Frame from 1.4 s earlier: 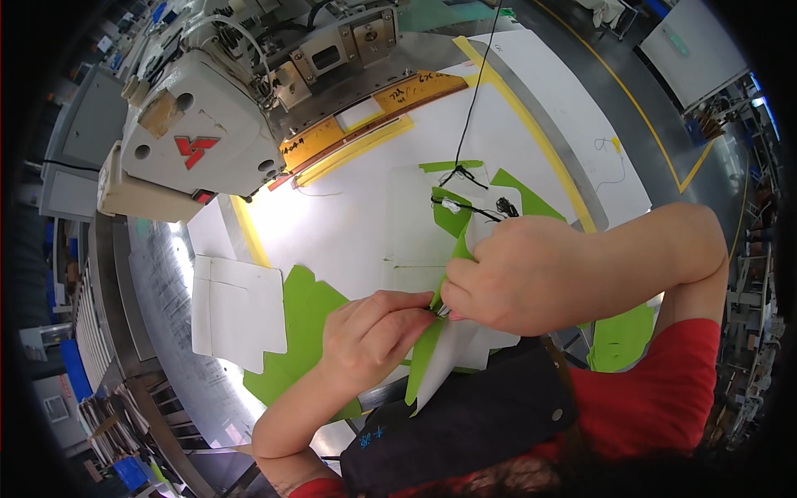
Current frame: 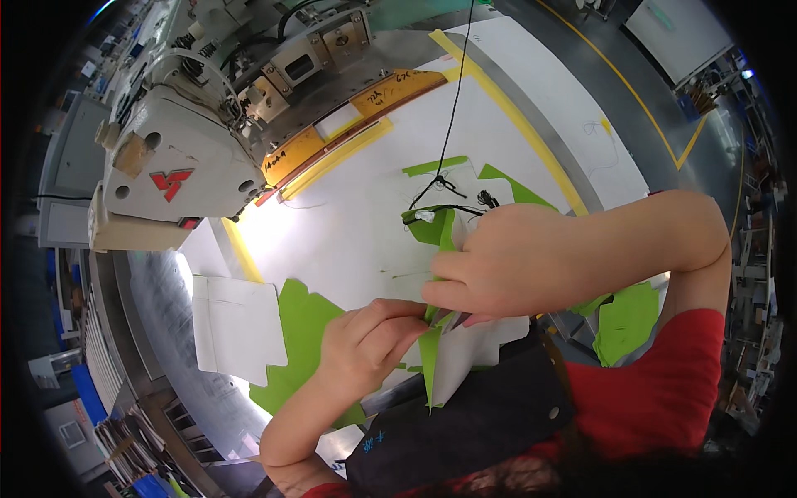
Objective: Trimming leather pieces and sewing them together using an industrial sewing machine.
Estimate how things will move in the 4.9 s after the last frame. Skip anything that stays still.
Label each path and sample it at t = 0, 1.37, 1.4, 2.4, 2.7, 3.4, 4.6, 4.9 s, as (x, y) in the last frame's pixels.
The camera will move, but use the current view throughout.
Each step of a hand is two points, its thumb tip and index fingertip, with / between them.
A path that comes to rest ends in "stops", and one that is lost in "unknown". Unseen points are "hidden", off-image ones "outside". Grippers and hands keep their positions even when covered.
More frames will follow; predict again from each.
green leather piece with white backing: (453, 311) (335, 262) (348, 261) (378, 241) (377, 241) (376, 245) (389, 207) (384, 211)
green leather piece with white backing: (431, 349) (379, 364) (381, 363) (414, 341) (415, 341) (408, 348) (391, 329) (385, 335)
thread snips on a black cord: (453, 320) (460, 290) (457, 289) (427, 293) (426, 292) (438, 314) (442, 272) (439, 276)
left hand: (416, 327)/(417, 320) (376, 327)/(361, 324) (381, 325)/(369, 322) (409, 304)/(405, 299) (409, 304)/(405, 299) (399, 312)/(397, 308) (385, 306)/(385, 290) (385, 302)/(379, 285)
right hand: (481, 306)/(465, 287) (453, 250)/(442, 257) (449, 250)/(438, 255) (438, 297)/(448, 281) (437, 295)/(447, 281) (442, 296)/(432, 285) (449, 249)/(426, 244) (443, 255)/(419, 252)

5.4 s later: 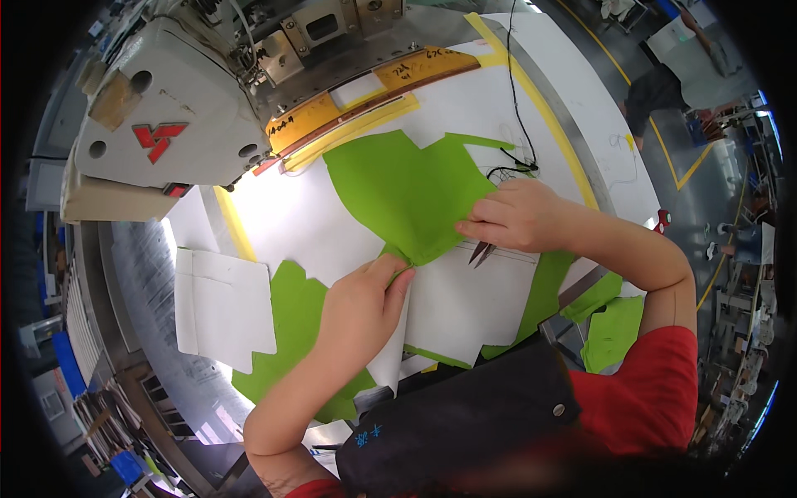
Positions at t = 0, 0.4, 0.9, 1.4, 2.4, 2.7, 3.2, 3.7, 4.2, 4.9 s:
green leather piece with white backing: (408, 195) (414, 189) (420, 186) (416, 191) (432, 202) (432, 205) (433, 207) (432, 203) (468, 217) (468, 217)
green leather piece with white backing: (390, 330) (410, 326) (417, 326) (414, 335) (397, 352) (397, 355) (400, 355) (393, 350) (362, 328) (403, 309)
thread snips on a black cord: (483, 250) (444, 273) (430, 261) (436, 271) (457, 271) (435, 278) (431, 283) (460, 298) (475, 307) (433, 245)
left hand: (402, 273)/(396, 267) (411, 271)/(403, 272) (415, 274)/(405, 279) (409, 276)/(403, 278) (420, 291)/(412, 283) (422, 295)/(412, 286) (423, 297)/(415, 291) (397, 308)/(386, 302) (348, 295)/(337, 298) (365, 259)/(347, 243)
right hand: (485, 232)/(467, 226) (446, 284)/(456, 255) (440, 270)/(454, 256) (443, 266)/(444, 248) (458, 278)/(457, 255) (445, 291)/(457, 269) (457, 282)/(455, 272) (463, 277)/(444, 271) (456, 332)/(438, 308) (385, 256)/(401, 273)

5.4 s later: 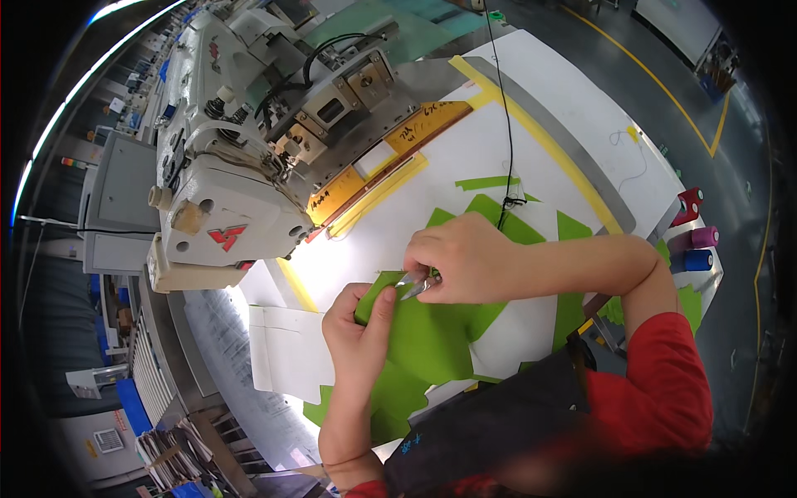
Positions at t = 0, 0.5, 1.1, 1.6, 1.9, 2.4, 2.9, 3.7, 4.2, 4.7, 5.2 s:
green leather piece with white backing: (423, 330) (423, 334) (420, 331) (414, 328) (415, 325) (414, 327) (409, 328) (402, 289) (327, 350) (433, 323) (446, 352)
thread snips on a black cord: (420, 284) (421, 294) (428, 289) (431, 276) (429, 279) (427, 276) (427, 277) (494, 180) (614, 144) (505, 233) (441, 300)
left hand: (390, 286)/(385, 294) (386, 292)/(384, 299) (381, 292)/(378, 302) (370, 290)/(369, 301) (372, 288)/(370, 299) (370, 287)/(368, 301) (367, 289)/(367, 297) (372, 273)/(374, 276) (271, 319)/(281, 323) (356, 297)/(355, 300) (396, 314)/(401, 319)
right hand: (424, 284)/(419, 271) (417, 296)/(412, 278) (418, 293)/(415, 277) (424, 286)/(421, 270) (432, 284)/(427, 270) (426, 288)/(423, 271) (427, 286)/(421, 270) (462, 177)/(464, 182) (585, 133)/(579, 133) (474, 253)/(489, 249) (421, 309)/(412, 292)

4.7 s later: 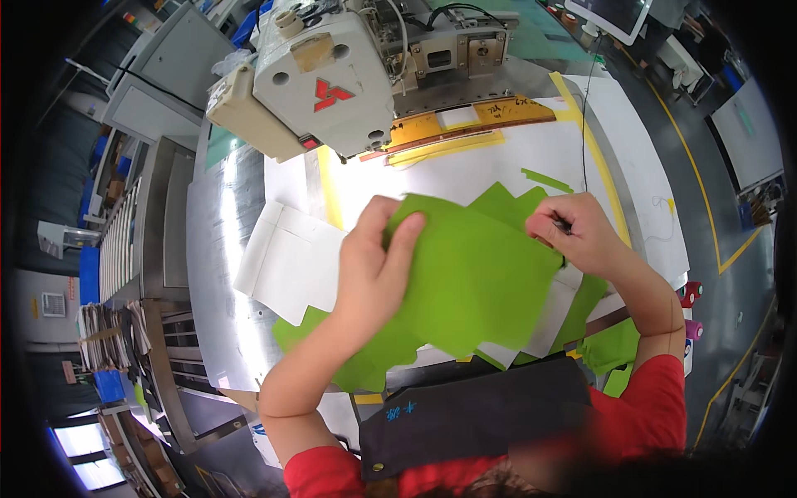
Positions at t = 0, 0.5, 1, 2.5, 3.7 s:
green leather piece with white backing: (471, 274) (466, 309) (445, 301) (463, 312) (450, 310)
thread snips on a black cord: (559, 223) (485, 256) (525, 195) (481, 258) (487, 262)
left hand: (416, 216)/(408, 221) (436, 253)/(434, 262) (421, 252)/(418, 262) (440, 264)/(432, 270) (428, 261)/(423, 267)
right hand: (528, 228)/(538, 232) (460, 258)/(460, 239) (503, 188)/(515, 180) (471, 261)/(479, 247) (469, 262)/(478, 254)

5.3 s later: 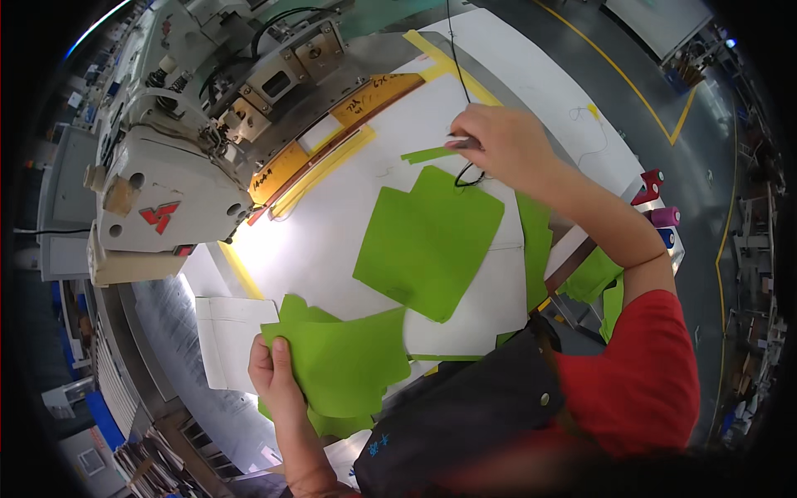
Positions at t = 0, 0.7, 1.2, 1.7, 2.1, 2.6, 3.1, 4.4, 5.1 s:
green leather piece with white backing: (428, 244) (412, 239) (319, 169) (337, 241) (345, 236) (346, 237) (345, 238) (349, 226) (352, 226)
green leather piece with white backing: (342, 361) (365, 400) (414, 330) stops
thread snips on a black cord: (463, 142) (523, 142) stops
left hand: (277, 333)/(289, 335) (318, 407)/(327, 402) (358, 305)/(345, 262) (331, 278)/(314, 251) (327, 274)/(317, 250) (331, 273)/(318, 248) (330, 268)/(316, 240) (319, 262)/(320, 233) (323, 259)/(328, 232)
right hand: (455, 146)/(463, 134) (475, 261)/(464, 255) (372, 196)/(370, 191) (398, 260)/(391, 251) (409, 268)/(405, 257) (394, 281)/(388, 268) (393, 285)/(388, 275) (361, 300)/(355, 297) (359, 299)/(348, 296)

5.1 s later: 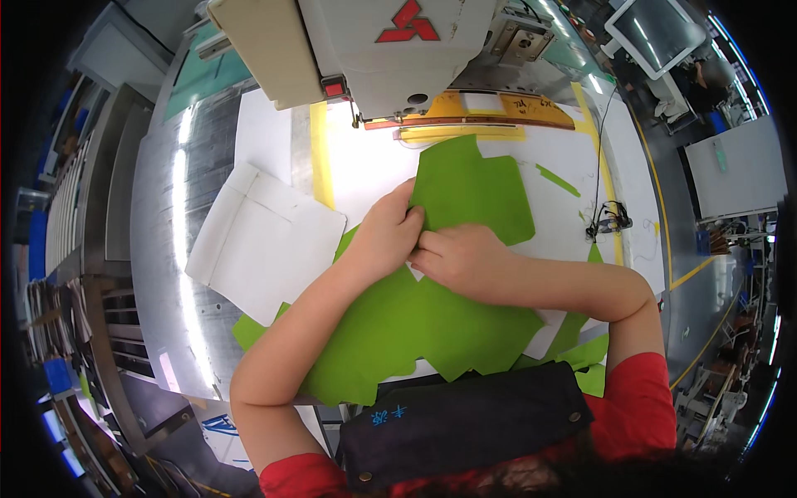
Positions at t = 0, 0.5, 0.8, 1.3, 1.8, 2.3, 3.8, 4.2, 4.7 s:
green leather piece with white backing: (473, 197) (471, 201) (463, 202) (456, 203) (473, 254) (479, 238) (420, 214) (333, 193) (405, 175)
left hand: (416, 207)/(431, 186) (416, 209)/(431, 190) (417, 210)/(427, 188) (420, 218)/(421, 195) (418, 221)/(432, 184) (420, 218)/(431, 180) (367, 230)/(349, 171) (283, 230)/(265, 184) (376, 231)/(372, 178)
right hand: (426, 266)/(418, 258) (438, 372)/(440, 361) (468, 274)/(471, 267) (490, 256)/(490, 247) (480, 340)/(483, 335) (423, 287)/(417, 278) (471, 256)/(452, 226) (384, 219)/(358, 208) (437, 187)/(424, 164)

